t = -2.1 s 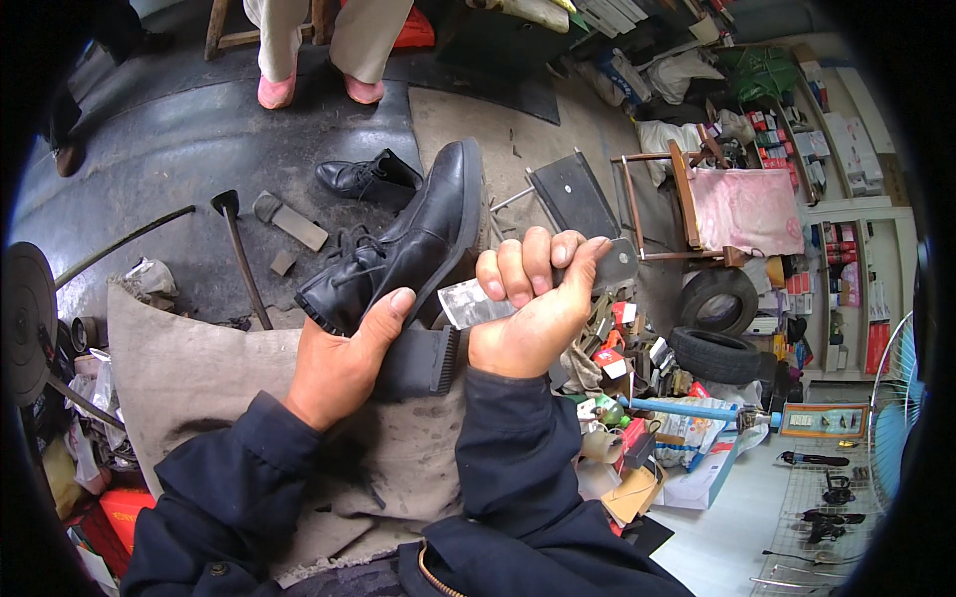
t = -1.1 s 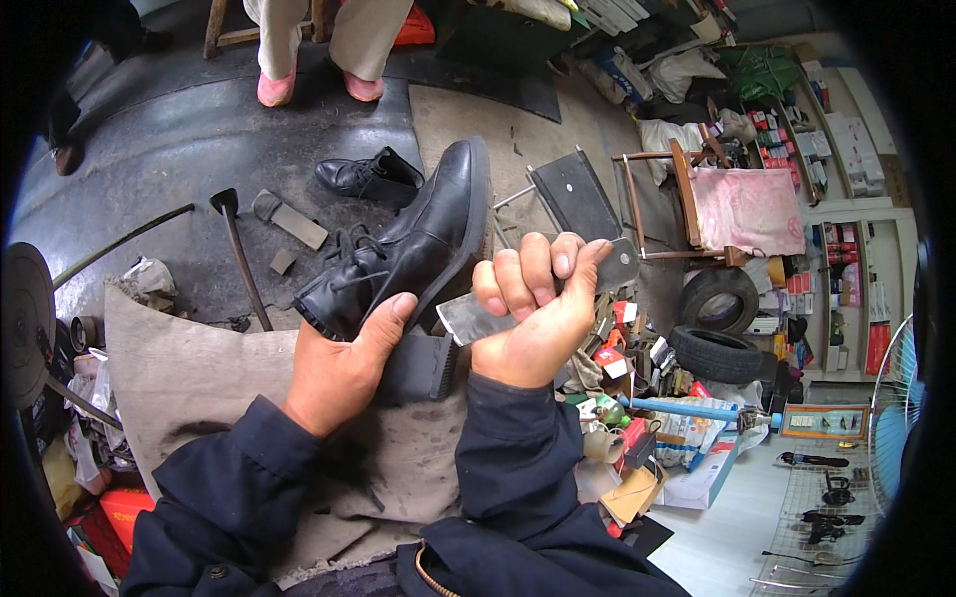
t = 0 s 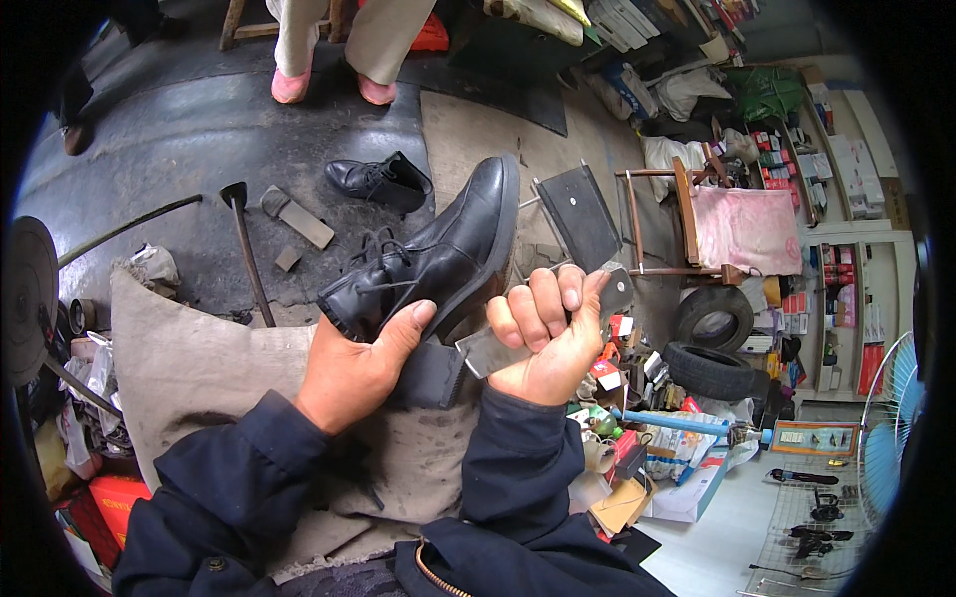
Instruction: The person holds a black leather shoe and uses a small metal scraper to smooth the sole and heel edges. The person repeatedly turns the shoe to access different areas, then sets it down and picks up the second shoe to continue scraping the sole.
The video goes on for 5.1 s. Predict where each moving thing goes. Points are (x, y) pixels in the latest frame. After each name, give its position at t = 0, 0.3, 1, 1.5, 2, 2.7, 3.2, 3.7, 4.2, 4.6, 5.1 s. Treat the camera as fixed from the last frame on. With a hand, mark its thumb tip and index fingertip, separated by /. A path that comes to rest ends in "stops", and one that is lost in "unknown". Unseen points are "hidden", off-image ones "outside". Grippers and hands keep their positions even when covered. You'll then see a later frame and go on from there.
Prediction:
black leather ankle boot: (433, 272) (431, 273) (433, 275) (430, 271) (432, 271) (429, 269) (422, 259) (355, 307) (318, 466) (362, 469) (376, 468)
flat metal scraper blade: (544, 321) (543, 314) (544, 327) (544, 327) (541, 336) (536, 348) (488, 358) (480, 373) (566, 365) (549, 354) (547, 348)
left hand: (432, 305)/(435, 279) (430, 306)/(434, 281) (428, 307)/(432, 285) (427, 307)/(430, 279) (424, 309)/(429, 283) (424, 302)/(432, 269) (424, 345)/(428, 292) (361, 398)/(364, 360) (304, 420)/(312, 386) stops

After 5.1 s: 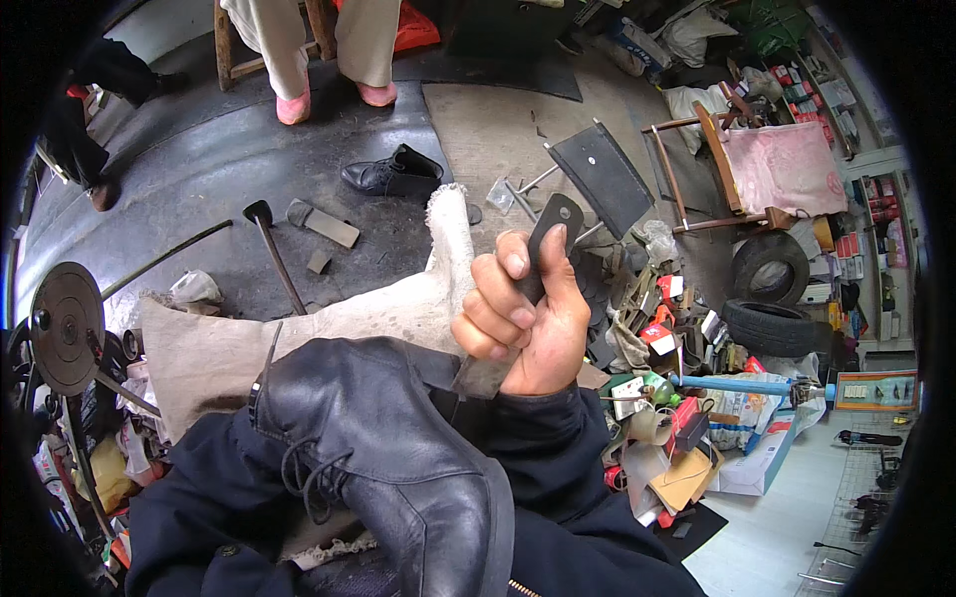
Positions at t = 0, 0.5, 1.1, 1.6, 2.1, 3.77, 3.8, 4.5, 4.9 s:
black leather ankle boot: (396, 445) (388, 430) (402, 228) (422, 240) (413, 236) (422, 236) (419, 234) (438, 232) (443, 236)
flat metal scraper blade: (521, 296) (500, 258) hidden hidden hidden (530, 260) (531, 262) hidden hidden
left hand: (326, 404)/(330, 371) (360, 372)/(370, 336) (378, 329)/(382, 294) (387, 329)/(397, 293) (345, 313)/(374, 292) (360, 327)/(387, 301) (362, 327)/(389, 301) (388, 337)/(401, 304) (380, 337)/(398, 306)
right hand: (568, 226)/(527, 266) (537, 179)/(494, 231) (522, 147)/(489, 180) (519, 148)/(495, 184) (542, 161)/(509, 194) (560, 196)/(528, 227) (559, 195)/(528, 225) (554, 172)/(526, 197) (554, 174)/(523, 199)

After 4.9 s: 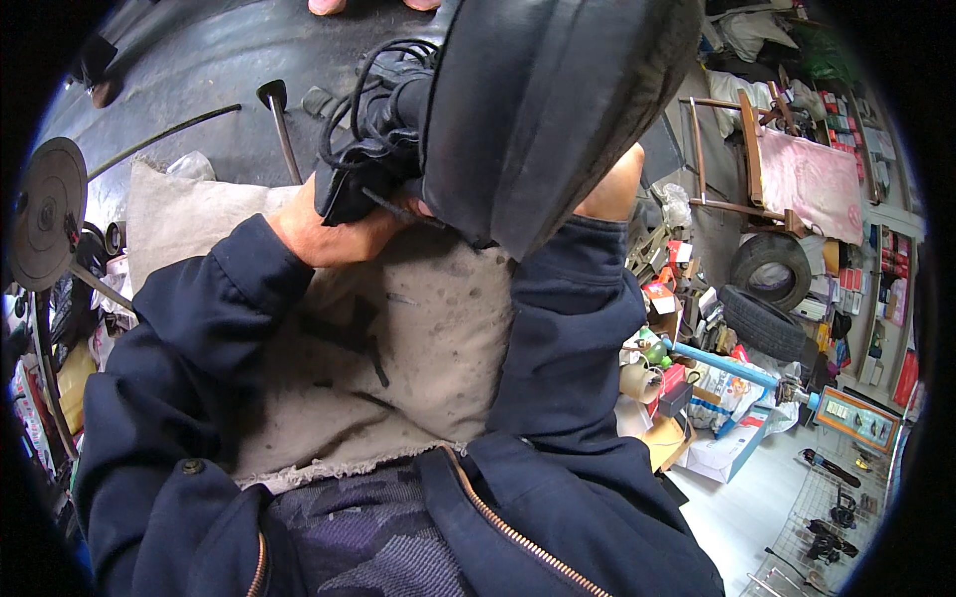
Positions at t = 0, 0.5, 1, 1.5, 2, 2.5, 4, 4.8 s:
black leather ankle boot: (500, 119) (503, 118) (501, 103) (512, 107) (511, 108) (508, 92) (366, 84) (412, 137)
flat metal scraper blade: hidden hidden (573, 169) (541, 207) (539, 212) (549, 199) (588, 220) (536, 265)
left hand: (405, 218)/(434, 185) (425, 206)/(449, 170) (456, 194)/(460, 146) (452, 197)/(457, 151) (448, 205)/(460, 156) (453, 191)/(469, 135) (377, 220)/(378, 156) (406, 292)/(416, 205)
right hand: (626, 91)/(593, 104) (620, 94)/(587, 113) (634, 99)/(606, 108) (631, 95)/(601, 112) (628, 103)/(597, 118) (626, 106)/(597, 119) (543, 233)/(515, 195) (492, 271)/(486, 237)

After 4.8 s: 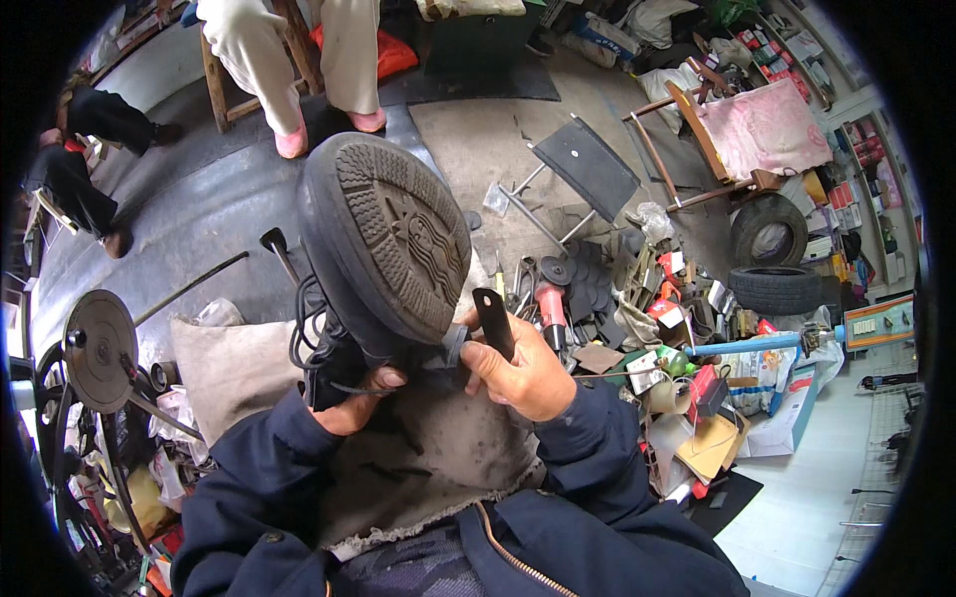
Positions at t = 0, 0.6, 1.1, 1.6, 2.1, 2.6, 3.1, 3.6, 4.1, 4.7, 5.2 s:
black leather ankle boot: (381, 269) (238, 256) (190, 259) (178, 332) (217, 325) (232, 314) (246, 345) (262, 345) (238, 344) (158, 351) (190, 343)
flat metal scraper blade: (497, 331) (619, 377) (589, 407) hidden hidden hidden hidden hidden hidden hidden hidden
small white glue bottle: hidden (448, 251) (448, 251) (448, 251) (458, 215) (410, 345) (373, 394) (385, 400) (384, 383) (475, 205) (458, 265)
left hand: (406, 376)/(399, 315) (240, 328)/(251, 295) (209, 353)/(217, 306) (222, 405)/(218, 363) (236, 395)/(222, 357) (242, 407)/(213, 364) (246, 436)/(211, 394) (251, 439)/(216, 399) (254, 441)/(220, 401) (191, 435)/(191, 386) (221, 419)/(219, 383)
right hand: (462, 346)/(458, 322) (603, 373)/(617, 365) (581, 411)/(598, 395) (446, 271)/(460, 250) (459, 224)/(458, 213) (416, 368)/(386, 312) (375, 411)/(344, 366) (378, 424)/(353, 377) (381, 400)/(357, 356) (464, 221)/(476, 201) (454, 269)/(464, 259)

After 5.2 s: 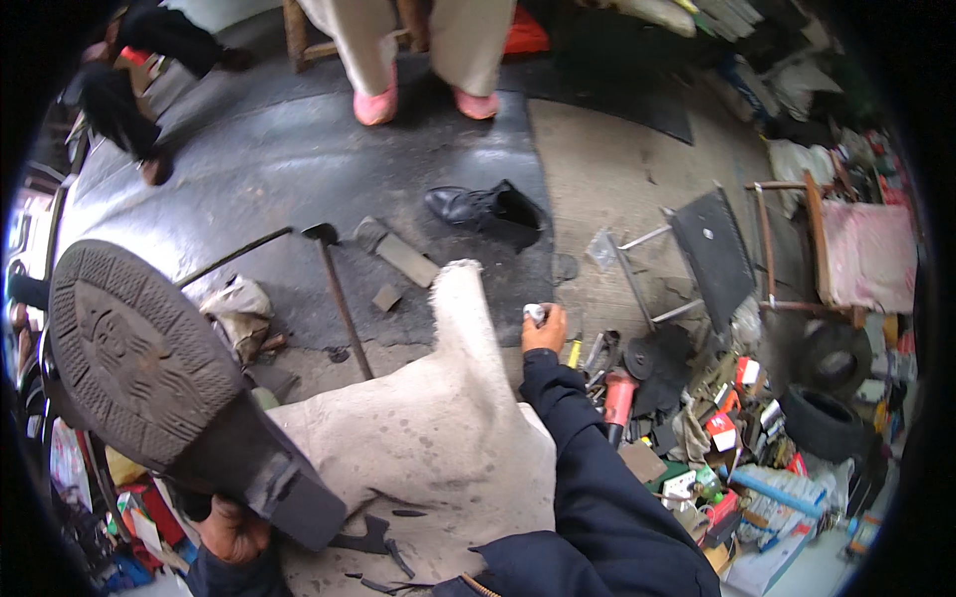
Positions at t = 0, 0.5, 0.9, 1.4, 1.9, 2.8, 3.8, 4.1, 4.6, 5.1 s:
black leather ankle boot: (182, 391) (247, 370) (263, 486) (295, 524) (338, 482) (341, 464) (344, 458) (334, 454) (328, 442) (330, 441)
left hand: (213, 497)/(215, 445) (294, 503)/(274, 441) outside/(299, 518) outside/(297, 521) outside/(342, 515) (351, 573)/(354, 505) (353, 566)/(358, 497) (348, 559)/(354, 490) (345, 556)/(352, 484) (346, 545)/(355, 488)
right hand: (529, 316)/(544, 308) (597, 315)/(607, 300) outside/(330, 540) outside/(335, 572) outside/(360, 534) (380, 575)/(376, 525) (379, 566)/(378, 503) (369, 559)/(368, 494) (366, 543)/(372, 488) (369, 541)/(375, 494)

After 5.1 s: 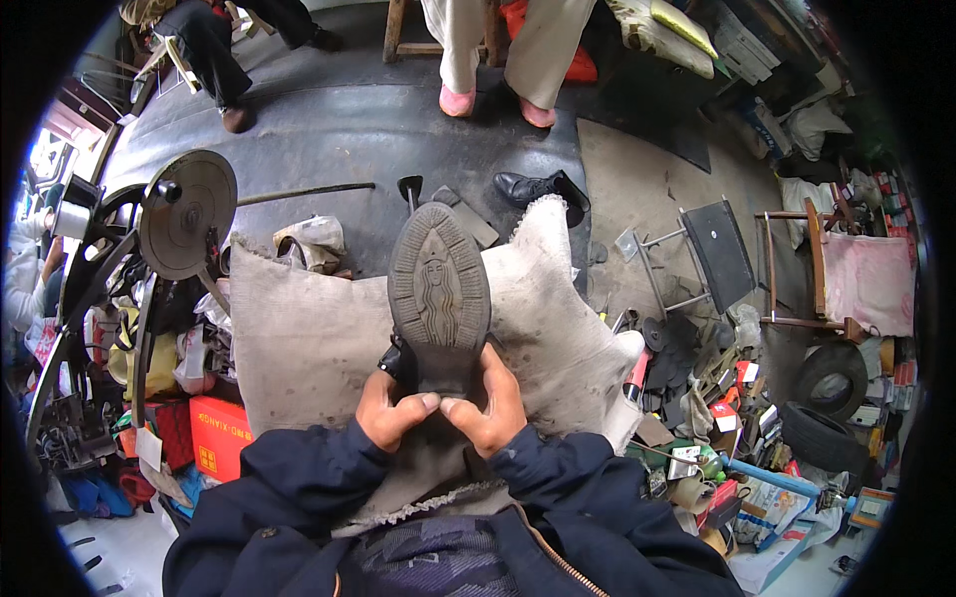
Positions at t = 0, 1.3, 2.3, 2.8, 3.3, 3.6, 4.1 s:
black leather ankle boot: (438, 298) (453, 316) (458, 309) (415, 307) (359, 380) (360, 329) (385, 431)
left hand: (429, 398)/(442, 352) (434, 419)/(446, 356) (439, 421)/(444, 350) (436, 424)/(427, 353) (417, 416)/(401, 370) (426, 410)/(420, 367) (420, 401)/(418, 365)
right hand: (449, 399)/(459, 359) (462, 425)/(454, 349) (471, 411)/(462, 347) (469, 396)/(454, 340) (468, 364)/(434, 346) (465, 357)/(428, 344) (467, 366)/(434, 326)

